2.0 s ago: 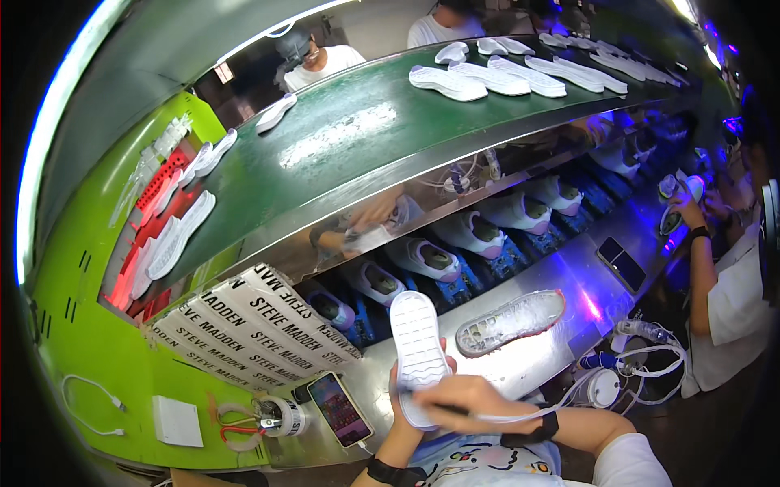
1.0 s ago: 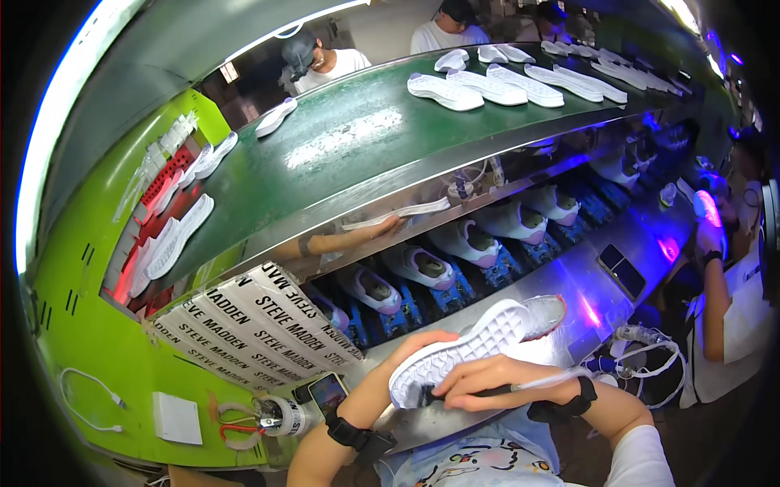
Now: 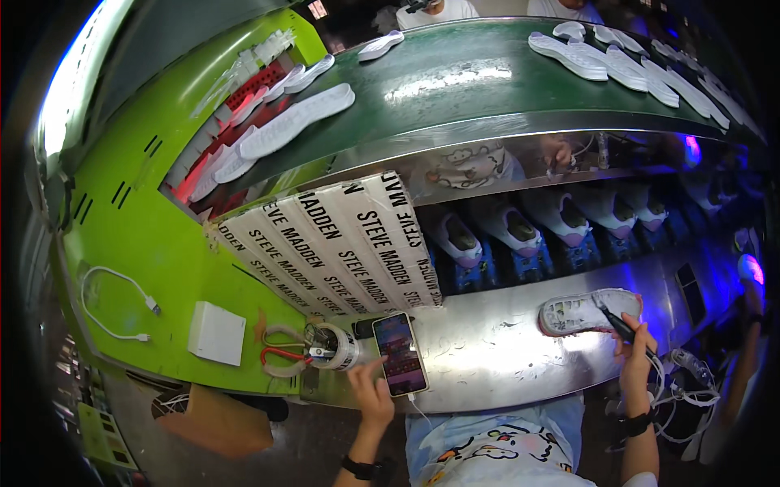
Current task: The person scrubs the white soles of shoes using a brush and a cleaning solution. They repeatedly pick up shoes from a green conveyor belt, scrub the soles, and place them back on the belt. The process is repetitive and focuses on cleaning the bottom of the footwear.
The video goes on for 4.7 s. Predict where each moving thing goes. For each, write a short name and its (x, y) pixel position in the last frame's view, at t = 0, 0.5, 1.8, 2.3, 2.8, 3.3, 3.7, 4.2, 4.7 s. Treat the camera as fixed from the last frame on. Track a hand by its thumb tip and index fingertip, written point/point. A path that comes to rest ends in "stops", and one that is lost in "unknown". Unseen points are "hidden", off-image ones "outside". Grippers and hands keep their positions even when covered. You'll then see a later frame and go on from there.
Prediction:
black brush with tube: (619, 324) (622, 323) (613, 308) (626, 343) (537, 340) (522, 410) (546, 367) (515, 407) (550, 393)
white shoe sole: (568, 56) (568, 56) (519, 65) (466, 243) (501, 335) (525, 367) (508, 346) (494, 340) (516, 331)
left hand: (380, 375)/(378, 359) (366, 379)/(380, 372) (519, 47)/(499, 36) (458, 256)/(467, 223) (470, 340)/(505, 338) (505, 350)/(523, 358) (480, 333)/(518, 330) (474, 331)/(514, 321) (499, 316)/(535, 322)
right hand: (646, 324)/(623, 319) (652, 324)/(627, 313) (627, 314)/(620, 302) (627, 359)/(625, 334) (522, 378)/(516, 361) (518, 413)/(503, 407) (549, 379)/(543, 363) (510, 402)/(502, 388) (524, 413)/(514, 412)

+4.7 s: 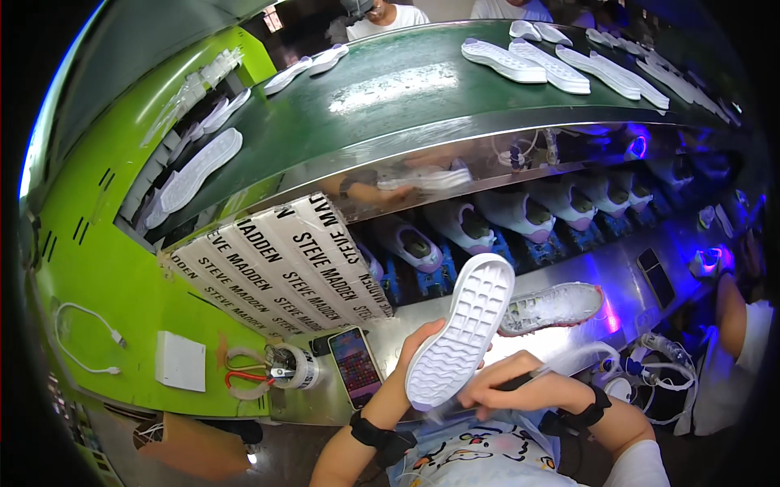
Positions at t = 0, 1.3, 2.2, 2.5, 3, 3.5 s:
black brush with tube: (502, 386) (619, 324) (566, 322) (565, 325) (566, 323) (576, 310)
white shoe sole: (462, 331) (235, 138) stops
left hand: (442, 319)/(480, 321) (339, 398)/(336, 384) (336, 400)/(332, 388) (338, 399)/(333, 385) stops
right hand: (479, 408)/(469, 408) (656, 302)/(635, 322) (588, 318)/(572, 316) (586, 319)/(570, 317) (586, 314)/(569, 315) (604, 294)/(584, 301)

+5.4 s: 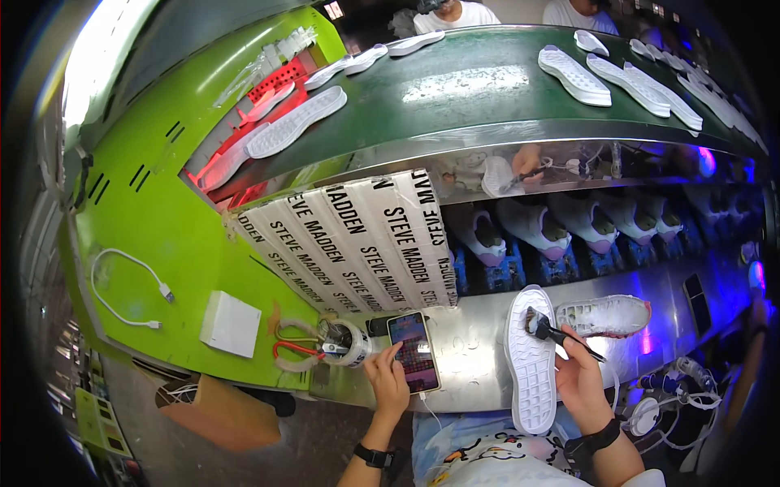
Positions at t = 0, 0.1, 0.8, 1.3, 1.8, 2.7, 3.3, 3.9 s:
black brush with tube: (558, 335) (559, 336) (549, 354) (539, 385) (562, 416) (541, 409) (586, 399) (657, 336)
white shoe sole: (531, 359) (532, 361) (517, 325) (525, 324) (513, 393) (520, 335) (564, 360) (333, 106)
left hand: (397, 363)/(395, 348) (395, 364)/(395, 351) (479, 332)/(515, 323) (492, 329)/(522, 327) (528, 371)/(532, 387) (491, 327)/(534, 323) (554, 335)/(561, 351) (379, 148)/(408, 128)
right hand: (570, 342)/(562, 327) (573, 344)/(565, 328) (542, 368)/(541, 350) (525, 403)/(512, 389) (557, 420)/(544, 416) (523, 409)/(512, 410) (566, 411)/(556, 408) (678, 336)/(663, 337)

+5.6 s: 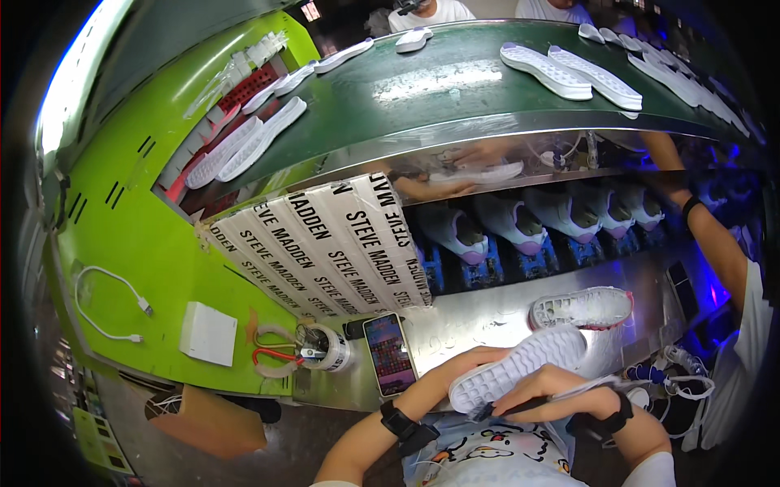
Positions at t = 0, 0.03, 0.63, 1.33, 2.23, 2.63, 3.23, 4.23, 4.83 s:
black brush with tube: (518, 405) (520, 403) (511, 369) (534, 385) (623, 343) (638, 326) (588, 333) (536, 331) (534, 388)
white shoe sole: (517, 369) (518, 375) (485, 346) (485, 328) (437, 215) (265, 128) stops
white shoe sole: (545, 71) (545, 71) (545, 71) (545, 71) (545, 71) (517, 67) (517, 313) (493, 351) (512, 316)
left hand: (505, 350)/(521, 358) (506, 354)/(520, 365) (462, 340)/(502, 323) (461, 317)/(505, 311) (444, 216)/(477, 201) (497, 54)/(471, 61) (490, 336)/(472, 347) (461, 360)/(488, 346) (481, 322)/(519, 314)
right hand: (517, 420)/(500, 416) (517, 418)/(500, 412) (511, 366)/(509, 350) (505, 392)/(494, 396) (649, 344)/(630, 353) (642, 346)/(647, 320) (600, 353)/(597, 321) (552, 344)/(547, 320) (521, 405)/(512, 391)

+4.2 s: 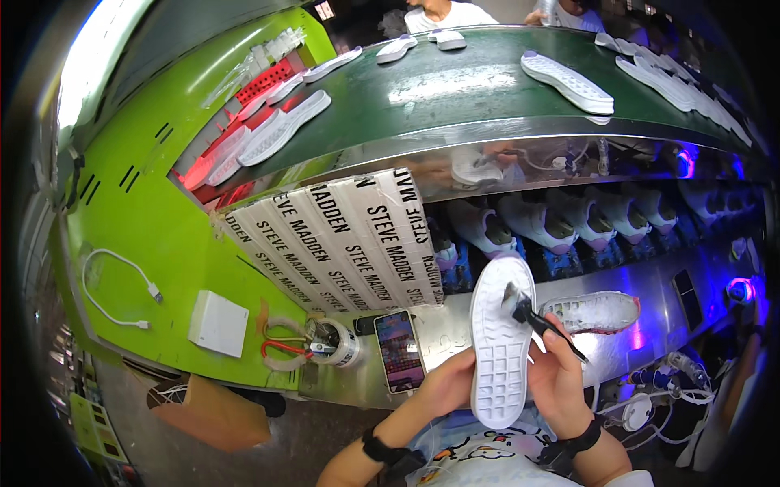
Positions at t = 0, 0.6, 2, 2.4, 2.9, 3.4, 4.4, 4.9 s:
black brush with tube: (540, 323) (540, 375) (537, 374) (562, 386) (571, 391) (655, 334) (558, 320) (560, 331)
white shoe sole: (501, 341) (518, 309) (505, 329) (529, 325) (545, 366) (353, 98) (296, 117) (296, 117)
white shoe sole: (568, 83) (568, 83) (568, 83) (568, 83) (568, 83) (568, 83) (522, 332) (523, 353)
left hand: (468, 352)/(493, 339) (487, 315)/(523, 309) (485, 320)/(526, 314) (506, 315)/(541, 319) (538, 357)/(553, 355) (425, 133)/(463, 127) (494, 355)/(486, 355) (383, 376)/(379, 362)
right hand: (556, 334)/(550, 312) (528, 392)/(520, 378) (514, 405)/(505, 392) (537, 402)/(525, 401) (568, 402)/(560, 399) (664, 344)/(660, 324) (566, 334)/(559, 315) (569, 339)/(564, 325)

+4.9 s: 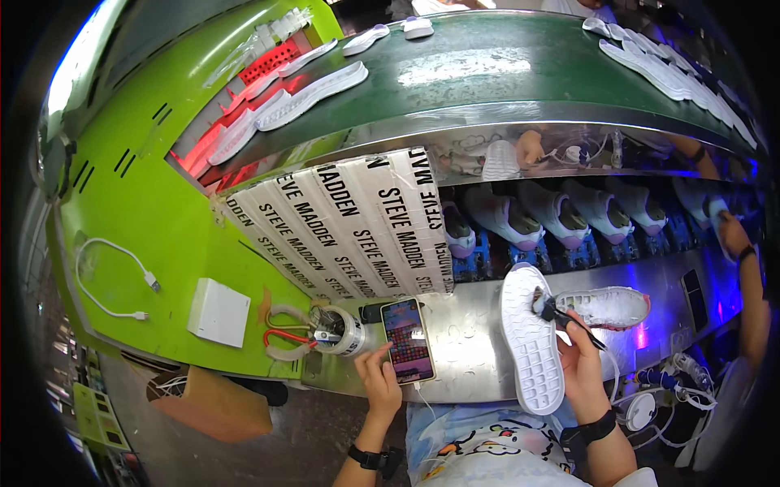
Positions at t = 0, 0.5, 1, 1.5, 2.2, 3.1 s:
black brush with tube: (564, 319) (582, 322) (561, 310) (554, 352) (569, 408) (546, 402)
white shoe sole: (533, 338) (548, 338) (524, 328) (536, 309) (521, 385) (523, 321)
left hand: (386, 362)/(382, 348) (391, 366)/(394, 356) (472, 347)/(496, 331) (488, 310)/(526, 308) (535, 346)/(543, 367) (490, 308)/(537, 304)
right hand: (573, 327)/(568, 312) (590, 329)/(585, 315) (576, 325)/(572, 304) (548, 363)/(547, 345) (566, 413)/(554, 408) (527, 396)/(517, 389)

